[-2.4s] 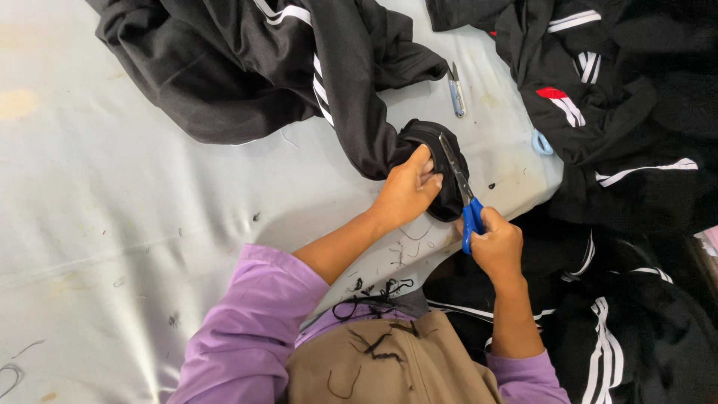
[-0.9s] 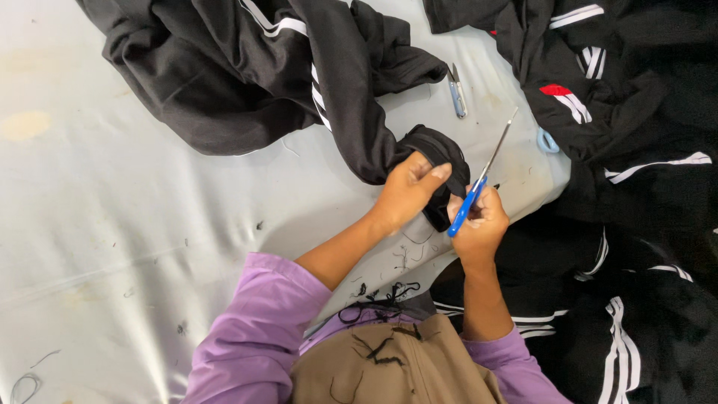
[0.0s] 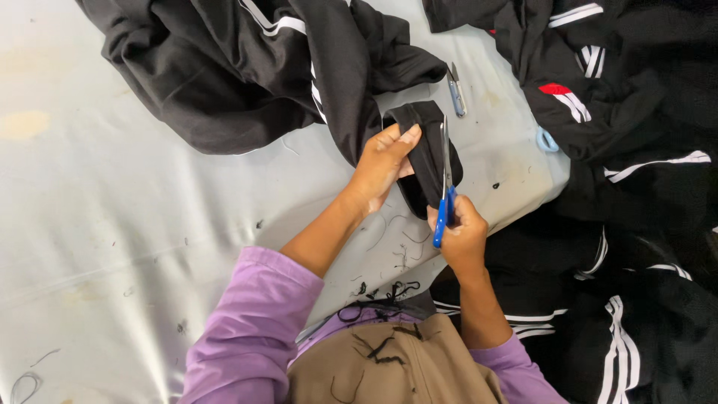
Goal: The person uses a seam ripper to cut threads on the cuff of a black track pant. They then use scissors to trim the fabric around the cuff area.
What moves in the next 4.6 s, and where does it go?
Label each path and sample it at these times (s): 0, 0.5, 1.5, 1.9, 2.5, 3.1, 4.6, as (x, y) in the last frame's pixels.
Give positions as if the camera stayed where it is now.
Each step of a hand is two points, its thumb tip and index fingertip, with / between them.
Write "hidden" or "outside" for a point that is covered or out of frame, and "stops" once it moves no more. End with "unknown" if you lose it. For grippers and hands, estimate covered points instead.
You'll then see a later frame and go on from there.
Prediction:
blue-handled scissors: (447, 185) (462, 193) (460, 205) (459, 203) (462, 199) (515, 94) (496, 94)
left hand: (417, 130)/(424, 130) (411, 120)/(422, 117) (411, 124)/(423, 120) (411, 124)/(426, 118) (400, 121)/(416, 114) (404, 126)/(418, 121) (407, 130)/(423, 126)
right hand: (432, 207)/(443, 218) (444, 222)/(462, 220) (444, 233)/(469, 230) (442, 234)/(467, 231) (447, 230)/(468, 231) (482, 124)/(501, 128) (486, 133)/(510, 118)

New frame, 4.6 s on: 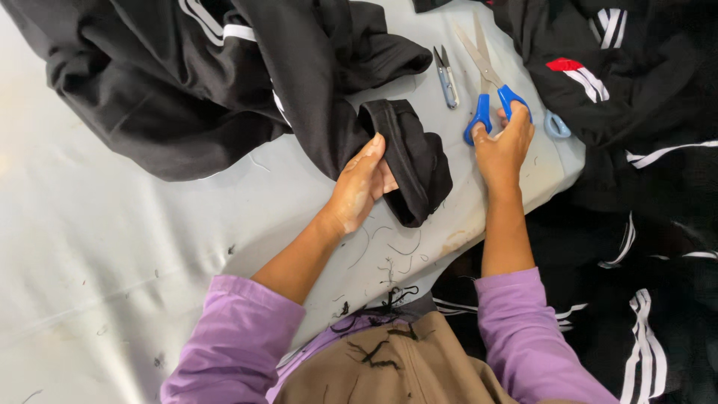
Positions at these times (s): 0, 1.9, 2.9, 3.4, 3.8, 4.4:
blue-handled scissors: (489, 83) (502, 227) (521, 234) (466, 225) stops
black track pants with white stripes: (241, 90) (188, 75) (221, 63) (207, 65) (207, 75) (207, 69)
left hand: (382, 139)/(401, 131) (197, 130)/(157, 88) (412, 119)/(418, 119) (395, 140)/(406, 127) (397, 179)/(402, 164) (405, 187)/(413, 170)
right hand: (481, 128)/(506, 110) (487, 262)/(491, 249) (502, 271)/(514, 256) (461, 264)/(485, 245) (458, 265)/(483, 249) (450, 267)/(476, 254)

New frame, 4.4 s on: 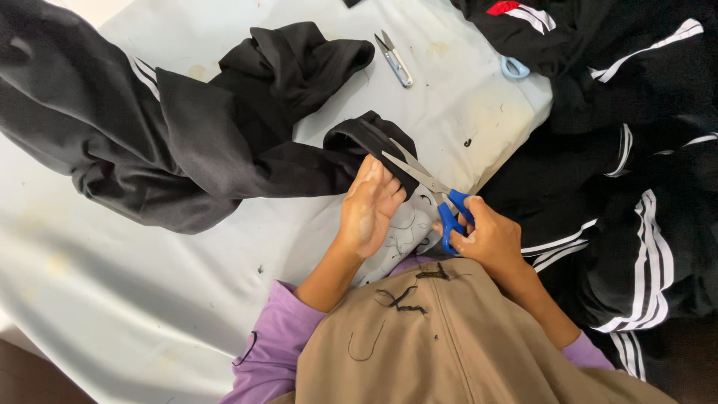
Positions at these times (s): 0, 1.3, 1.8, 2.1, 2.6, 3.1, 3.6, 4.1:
blue-handled scissors: (440, 192) (441, 193) (441, 174) (436, 173) (438, 178) (438, 176) (435, 172) (434, 169)
left hand: (385, 175)/(389, 156) (388, 177)/(384, 147) (390, 156)/(387, 128) (393, 154)/(385, 121) (378, 149)/(370, 122) (386, 154)/(379, 128) (393, 160)/(387, 135) (394, 166)/(386, 142)
right hand: (440, 232)/(459, 215) (454, 229)/(464, 212) (452, 211)/(462, 194) (449, 211)/(458, 193) (451, 217)/(461, 198) (453, 214)/(462, 198) (449, 210)/(458, 192) (441, 212)/(456, 193)

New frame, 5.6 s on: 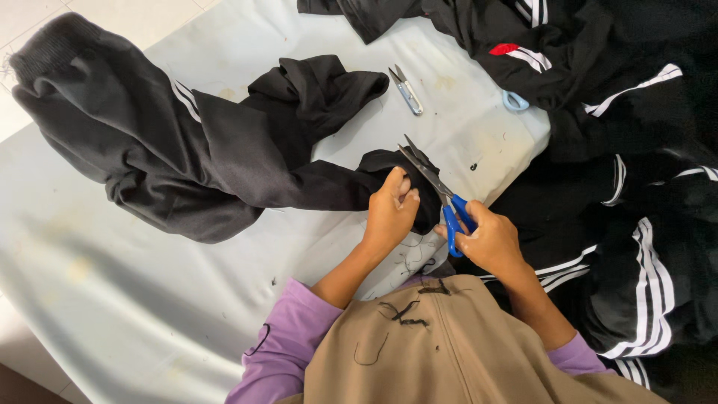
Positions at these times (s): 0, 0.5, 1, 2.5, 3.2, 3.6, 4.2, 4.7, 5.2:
blue-handled scissors: (444, 192) (441, 190) (468, 148) (473, 124) stops
left hand: (412, 193)/(408, 171) (414, 194)/(411, 175) (402, 185)/(400, 157) (392, 180)/(393, 155) (379, 173)/(376, 149) (358, 170)/(354, 147) (333, 162)/(328, 150) stops
right hand: (441, 231)/(463, 221) (437, 230)/(460, 218) (456, 190)/(468, 183) (400, 188)/(400, 162) (422, 192)/(408, 170) (403, 223)/(401, 193) (379, 263)/(369, 230) (393, 273)/(389, 269) (369, 312)/(344, 283)

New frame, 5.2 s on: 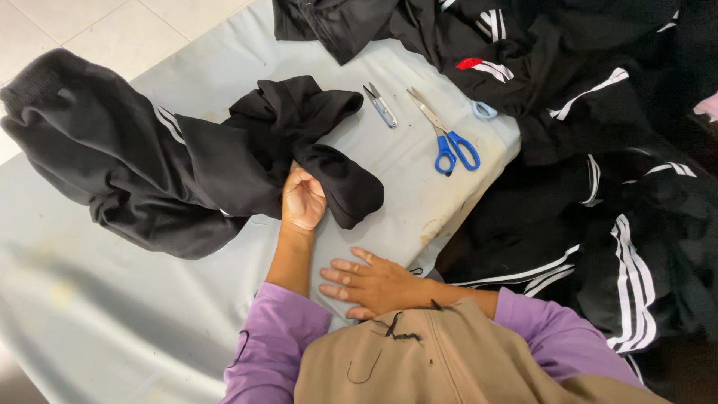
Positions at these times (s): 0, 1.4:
right hand: (346, 315)/(320, 287) (369, 304)/(369, 269)

